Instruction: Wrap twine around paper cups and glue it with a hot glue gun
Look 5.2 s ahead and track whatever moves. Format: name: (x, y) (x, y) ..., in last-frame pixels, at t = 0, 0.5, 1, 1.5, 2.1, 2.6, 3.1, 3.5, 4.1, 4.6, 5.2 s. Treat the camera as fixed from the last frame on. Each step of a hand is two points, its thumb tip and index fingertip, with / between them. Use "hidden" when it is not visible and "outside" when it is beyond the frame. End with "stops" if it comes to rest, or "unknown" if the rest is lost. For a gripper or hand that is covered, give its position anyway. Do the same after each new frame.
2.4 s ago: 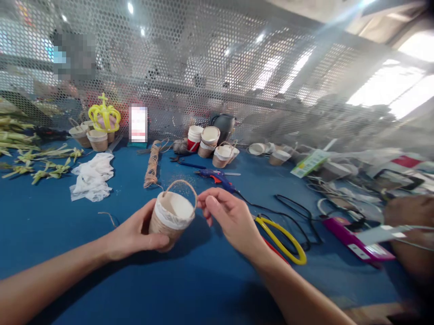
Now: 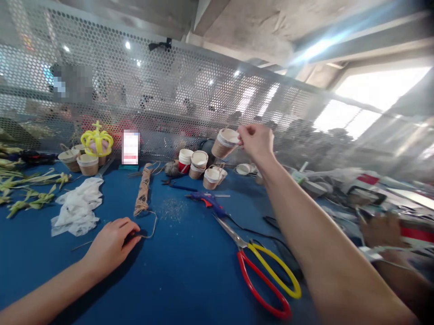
twine-wrapped cup with lace and handle: (226, 144) (217, 155) (219, 159) (215, 157) stops
red paper cup: (185, 159) (185, 159) (185, 159) (185, 159) (185, 159) (182, 154) (178, 148) (174, 144) (151, 232) (161, 256) (176, 222)
jute twine strand: (149, 237) (149, 237) (150, 237) (149, 237) (150, 238) (151, 236) (150, 237) (148, 225) stops
left hand: (137, 233)/(138, 234) (138, 235)/(139, 236) (138, 234)/(139, 236) (138, 235)/(139, 236) (138, 234)/(139, 236) (137, 233)/(141, 235) (137, 233)/(140, 235) (140, 225)/(140, 220) (159, 268)/(157, 235) (155, 280)/(160, 240) (124, 256)/(117, 249)
right hand: (241, 128)/(236, 135) (224, 143)/(227, 141) (223, 149)/(225, 147) (220, 151)/(222, 149) (201, 144)/(201, 143) unknown

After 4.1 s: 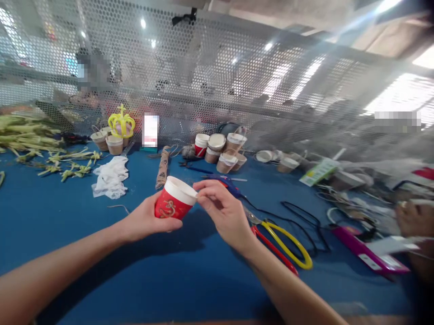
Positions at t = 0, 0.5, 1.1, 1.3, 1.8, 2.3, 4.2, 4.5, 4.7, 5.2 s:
red paper cup: (175, 200) (182, 221) (196, 195) (178, 219) (178, 218) (180, 221) (156, 215) stops
blue hot glue gun: (227, 182) (227, 182) (227, 182) (227, 182) (227, 182) (223, 178) (211, 219) stops
left hand: (184, 223)/(180, 202) (178, 236)/(182, 208) (151, 218)/(145, 213) (150, 209)/(148, 211) (178, 218)/(182, 218) (181, 227)/(187, 225) (162, 211)/(163, 215) stops
right hand: (200, 194)/(198, 198) (172, 244)/(181, 198) (195, 197)/(189, 195) (182, 217)/(178, 211) (213, 180)/(209, 186) (225, 177)/(224, 177) (214, 229)/(205, 234) (213, 229)/(206, 234) (214, 226)/(203, 231) (224, 225)/(203, 232)

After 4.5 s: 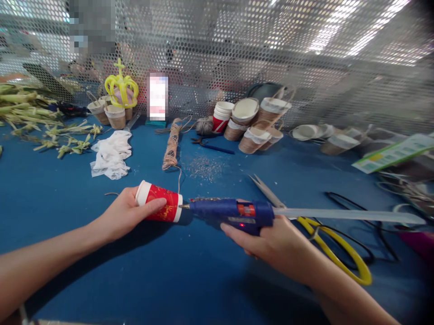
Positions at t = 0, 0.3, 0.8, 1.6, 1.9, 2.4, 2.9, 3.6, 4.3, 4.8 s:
blue hot glue gun: (232, 214) (232, 211) (232, 214) (237, 215) (239, 216) (237, 211) (237, 208) (236, 213) (236, 207) (239, 198)
left hand: (168, 200)/(170, 203) (168, 200)/(170, 203) (167, 199)/(168, 202) (164, 198)/(165, 199) (164, 198)/(166, 200) (162, 193)/(163, 197) (162, 196)/(162, 199) (161, 193)/(161, 197) (158, 206)/(163, 203) (162, 219)/(169, 216)
right hand: (235, 227)/(224, 231) (237, 223)/(219, 227) (252, 224)/(220, 228) unknown

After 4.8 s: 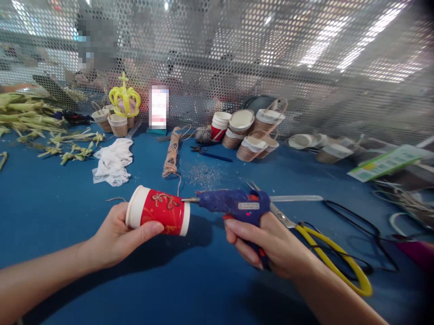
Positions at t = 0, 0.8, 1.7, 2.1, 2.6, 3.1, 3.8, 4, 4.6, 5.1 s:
red paper cup: (159, 212) (157, 206) (156, 206) (159, 212) (161, 213) (158, 206) (155, 202) (156, 203) (158, 211) (164, 224)
blue hot glue gun: (235, 206) (233, 217) (234, 212) (236, 207) (236, 205) (235, 213) (229, 220) (233, 214) (231, 199) (253, 176)
left hand: (162, 226)/(169, 223) (159, 207)/(164, 205) (159, 221)/(170, 216) (159, 228)/(165, 236) (159, 231)/(166, 235) (157, 209)/(163, 209) (155, 199)/(160, 199) (157, 208)/(164, 208) (160, 228)/(167, 228) (162, 214)/(166, 211)
right hand: (224, 220)/(231, 240) (219, 230)/(227, 246) (224, 227)/(233, 248) (227, 222)/(234, 245) (227, 219)/(231, 241) (221, 227)/(226, 245) (216, 232)/(226, 249) (221, 228)/(228, 246) (221, 211)/(225, 232) (238, 187)/(239, 193)

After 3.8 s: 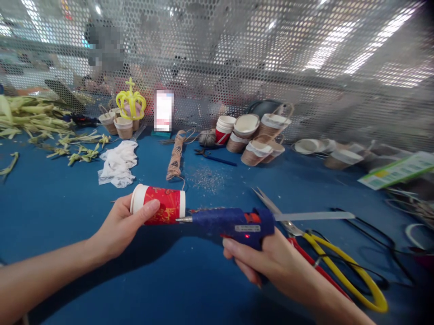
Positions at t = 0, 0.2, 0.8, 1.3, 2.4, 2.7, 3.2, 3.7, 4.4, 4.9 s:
red paper cup: (159, 205) (160, 206) (162, 214) (168, 227) (167, 266) (159, 265) (171, 218) (172, 205) stops
blue hot glue gun: (234, 225) (239, 219) (236, 204) (257, 181) (231, 176) stops
jute twine strand: (184, 184) (184, 184) (184, 184) (184, 184) (184, 184) (175, 183) (208, 207) (197, 210) (189, 222) (189, 226)
left hand: (159, 202)/(164, 202) (161, 211)/(168, 211) (164, 231)/(171, 231) (166, 216)/(170, 214) (167, 227)/(160, 241) (156, 215)/(150, 237) (176, 187)/(169, 202) (175, 182)/(176, 176) (181, 221)/(167, 232) (178, 222)/(168, 235)
right hand: (220, 237)/(230, 255) (226, 233)/(232, 252) (226, 216)/(229, 237) (242, 192)/(244, 198) (160, 195)/(160, 193) (137, 197)/(137, 197) (222, 183)/(222, 185) (200, 217)/(196, 221) (197, 217)/(191, 222) (196, 219)/(193, 222)

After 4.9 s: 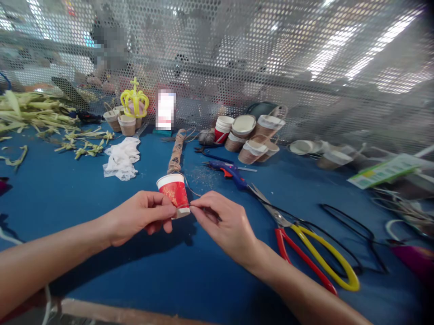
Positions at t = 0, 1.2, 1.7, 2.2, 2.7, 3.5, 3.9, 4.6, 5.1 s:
left hand: (179, 208)/(170, 219) (169, 213)/(158, 221) (169, 213)/(159, 221) (170, 214)/(159, 221) (170, 213)/(158, 220) (171, 214)/(159, 221) (172, 214)/(159, 221) (171, 214)/(160, 222) (163, 193)/(152, 190)

